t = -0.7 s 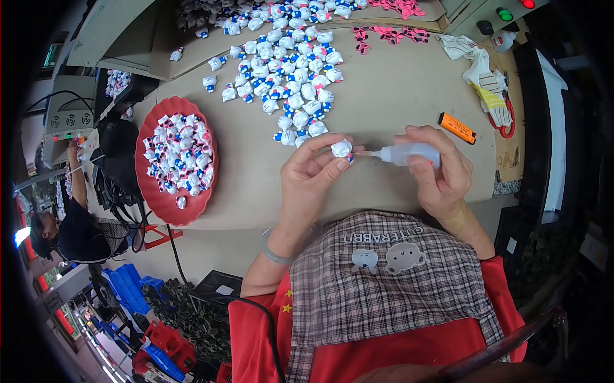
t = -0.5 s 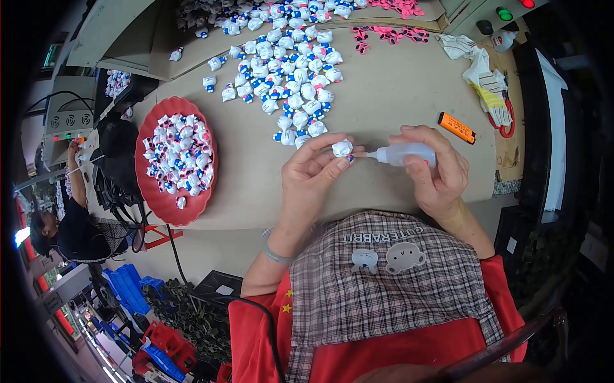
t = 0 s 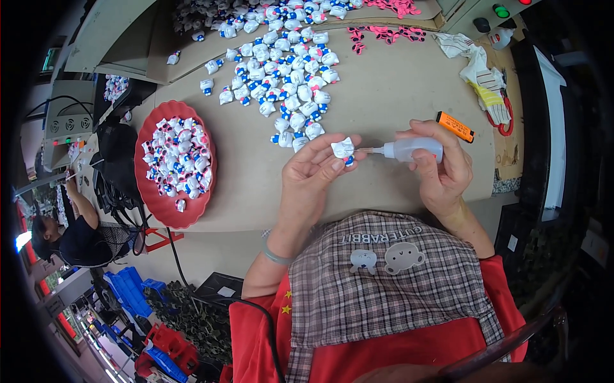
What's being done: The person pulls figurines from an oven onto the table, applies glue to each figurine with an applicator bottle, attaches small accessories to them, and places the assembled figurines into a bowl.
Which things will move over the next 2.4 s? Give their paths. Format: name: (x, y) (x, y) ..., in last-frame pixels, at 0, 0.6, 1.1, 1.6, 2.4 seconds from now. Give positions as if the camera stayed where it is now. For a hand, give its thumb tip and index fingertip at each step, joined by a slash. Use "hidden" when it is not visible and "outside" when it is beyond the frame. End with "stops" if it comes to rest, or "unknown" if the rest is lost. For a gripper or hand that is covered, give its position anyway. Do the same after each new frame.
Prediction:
translucent glue applicator bottle: (413, 150) (413, 148) (408, 149) (408, 149) (412, 96)
right hand: (413, 150)/(416, 124) (411, 148)/(415, 123) (407, 149)/(409, 124) (408, 148)/(409, 123) (397, 101)/(405, 85)

